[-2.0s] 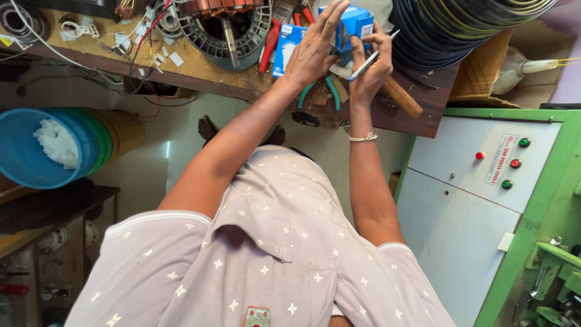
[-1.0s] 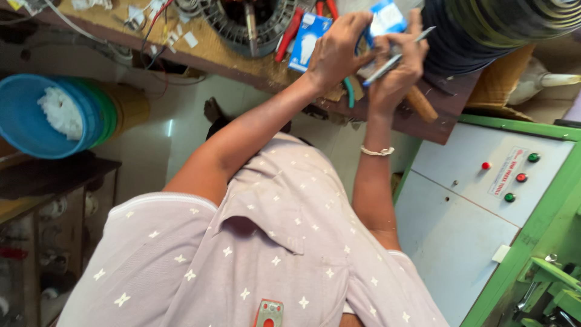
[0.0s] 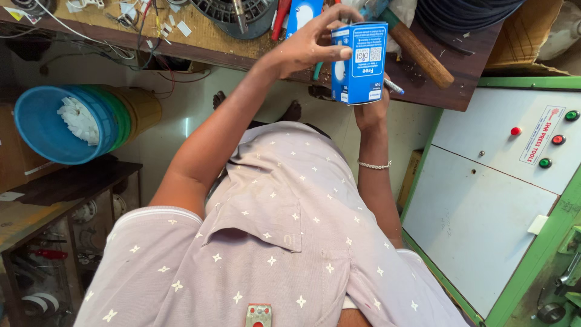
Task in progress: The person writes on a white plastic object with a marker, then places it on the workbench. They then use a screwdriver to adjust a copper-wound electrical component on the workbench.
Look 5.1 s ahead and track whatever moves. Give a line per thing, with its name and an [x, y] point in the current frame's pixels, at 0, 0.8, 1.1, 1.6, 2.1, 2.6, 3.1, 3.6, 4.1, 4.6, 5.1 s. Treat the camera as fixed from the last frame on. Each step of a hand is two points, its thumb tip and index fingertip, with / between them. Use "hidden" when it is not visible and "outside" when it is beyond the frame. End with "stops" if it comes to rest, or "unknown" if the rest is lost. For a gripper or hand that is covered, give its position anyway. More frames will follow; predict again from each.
blue light bulb box: [360, 64] [337, 18] stops
grey marker pen with blue end: [389, 84] [407, 106] [414, 123] [452, 121] [425, 81] [417, 85] [396, 62] [367, 59] [265, 45] outside outside
blue marker cap: hidden hidden hidden hidden [378, 27] [351, 34] [329, 55] [293, 60] [191, 46] outside outside
right hand: [373, 70]/[365, 62] [420, 100]/[402, 87] [418, 111]/[415, 104] [463, 111]/[458, 104] [434, 79]/[428, 68] [423, 76]/[417, 77] [402, 44]/[393, 56] [363, 44]/[361, 54] [234, 26]/[246, 41] [234, 56]/[231, 54] [419, 114]/[423, 101]

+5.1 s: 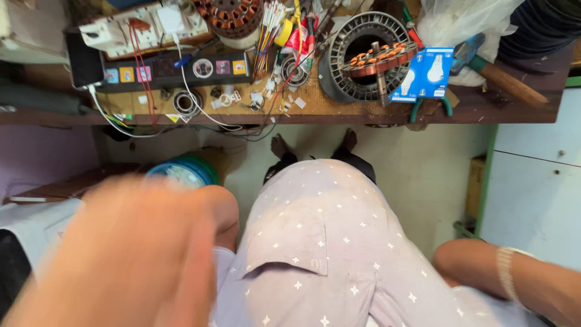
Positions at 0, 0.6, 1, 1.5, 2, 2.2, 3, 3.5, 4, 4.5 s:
green-handled screwdriver: [407, 15] [407, 15] [407, 15] [407, 15] [377, 9] outside [404, 68] [390, 83] [407, 35] [393, 26]
copper-wound stator on a shaft: [379, 60] [379, 60] [379, 60] [379, 60] [379, 60] [379, 60] [347, 63] stops
left hand: [233, 124]/[233, 110] [360, 87]/[371, 59] [356, 121]/[367, 86] [324, 106]/[330, 99] [298, 121]/[313, 109] [332, 102]/[325, 78] [346, 78]/[353, 52] [344, 77]/[352, 54] [349, 82]/[349, 59] [345, 78]/[351, 50]
right hand: outside outside [463, 112]/[478, 90] [438, 37]/[435, 35] [388, 16]/[390, 9] [417, 9]/outside [389, 67]/[415, 58] [370, 75]/[380, 74] [419, 25]/[409, 30] [363, 71]/[354, 38]

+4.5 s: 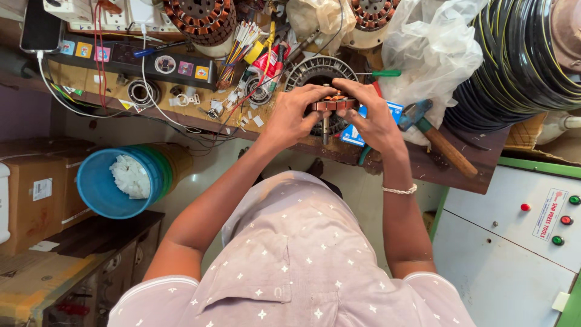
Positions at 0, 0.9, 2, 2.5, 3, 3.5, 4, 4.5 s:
blue light bulb box: [390, 116] [390, 116] [437, 141] [509, 177] [470, 195] stops
blue light bulb box: [355, 133] [355, 133] [395, 149] [482, 180] [454, 192] stops
left hand: [323, 115]/[333, 91] [245, 134]/[242, 123] [259, 144]/[276, 148] [252, 156]/[265, 157] [249, 141]/[247, 136] [212, 127]/[211, 126] [255, 128]/[250, 117] [249, 92]/[246, 80]
right hand: [341, 113]/[338, 81] [373, 129]/[388, 121] [388, 157]/[421, 136] [472, 185]/[507, 167] [463, 187]/[474, 180] [356, 132]/[367, 125] [366, 133]/[376, 125] [366, 133]/[374, 126]

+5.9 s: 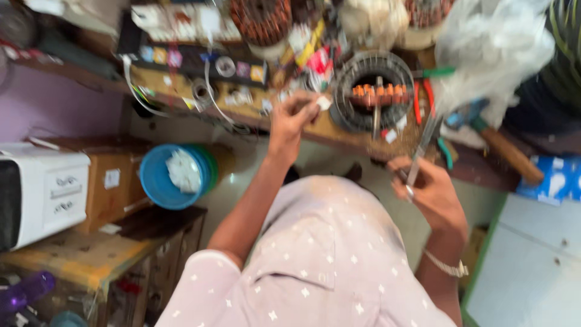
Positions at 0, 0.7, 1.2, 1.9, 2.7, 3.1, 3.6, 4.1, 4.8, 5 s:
steel scissors: [419, 156] [350, 151] [348, 148] [361, 133] [350, 147] [349, 146] [433, 139] [415, 131] stops
small white insulation paper piece: [323, 104] [342, 113] [339, 113] [326, 124] [341, 119] [338, 116] [304, 90] [326, 130] [347, 156] [346, 149]
left hand: [317, 107]/[321, 102] [339, 110]/[340, 106] [336, 108]/[338, 105] [322, 119]/[329, 113] [338, 112]/[339, 111] [336, 109]/[339, 110] [305, 99]/[303, 80] [320, 130]/[322, 126] [342, 152]/[346, 152] [342, 147]/[345, 148]
right hand: [395, 190]/[397, 171] [342, 184]/[333, 162] [341, 185]/[337, 174] [343, 179]/[342, 156] [341, 189]/[334, 168] [341, 186]/[337, 172] [410, 157]/[429, 145] [445, 124]/[441, 123] [349, 157]/[352, 153] [349, 151]/[352, 147]

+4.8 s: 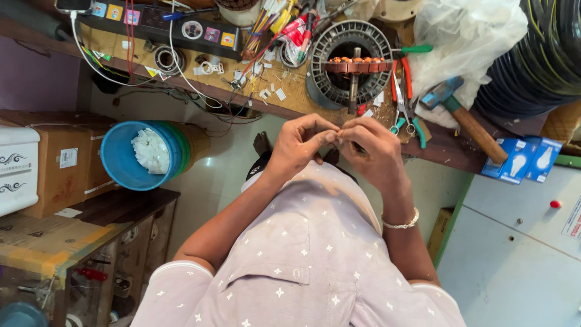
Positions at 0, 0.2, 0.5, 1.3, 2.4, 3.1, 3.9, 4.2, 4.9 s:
copper-wound stator on a shaft: [357, 66] [357, 66] [357, 66] [357, 66] [357, 66] [357, 66] [369, 58] stops
small white insulation paper piece: [338, 136] [337, 129] [334, 124] [347, 126] [344, 123] [363, 133] [375, 92] [371, 78] [385, 63]
left hand: [332, 132]/[336, 131] [334, 126]/[335, 127] [334, 121]/[330, 119] [343, 128]/[343, 120] [340, 123]/[340, 117] [361, 139]/[365, 126] [362, 73]/[376, 20] [364, 71]/[378, 42] [370, 67]/[382, 46]
right hand: [340, 138]/[344, 133] [341, 131]/[345, 126] [338, 120]/[339, 117] [351, 125]/[355, 119] [347, 123]/[352, 119] [373, 134]/[371, 132] [376, 87]/[379, 85] [374, 79]/[380, 77] [389, 64]/[394, 62]

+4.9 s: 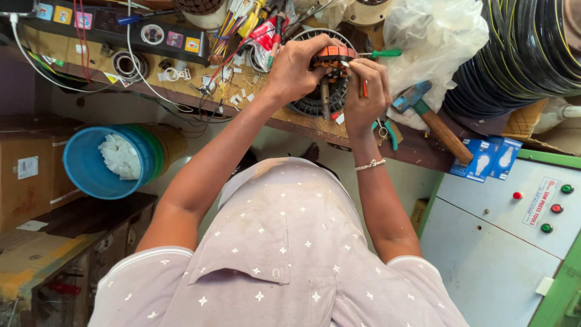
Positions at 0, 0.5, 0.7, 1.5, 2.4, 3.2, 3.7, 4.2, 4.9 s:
copper-wound stator on a shaft: [330, 55] [329, 58] [328, 57] [331, 65] [334, 65] [308, 80] [307, 73] [308, 67] [316, 62]
small white insulation paper piece: [345, 64] [341, 65] [342, 65] [338, 72] [341, 71] [318, 86] [313, 79] hidden hidden
left hand: [331, 67]/[341, 46] [330, 74]/[344, 48] [332, 69]/[343, 48] [333, 78]/[331, 66] [341, 78]/[332, 65] [319, 96]/[311, 54] [316, 82]/[302, 59] [316, 77]/[303, 59] [319, 78]/[309, 56]
right hand: [349, 64]/[353, 62] [347, 68]/[347, 63] [345, 68]/[349, 61] [352, 80]/[343, 72] [351, 82]/[342, 71] [316, 89]/[325, 64] [310, 79]/[321, 56] [312, 72]/[325, 48] [332, 77]/[339, 62]

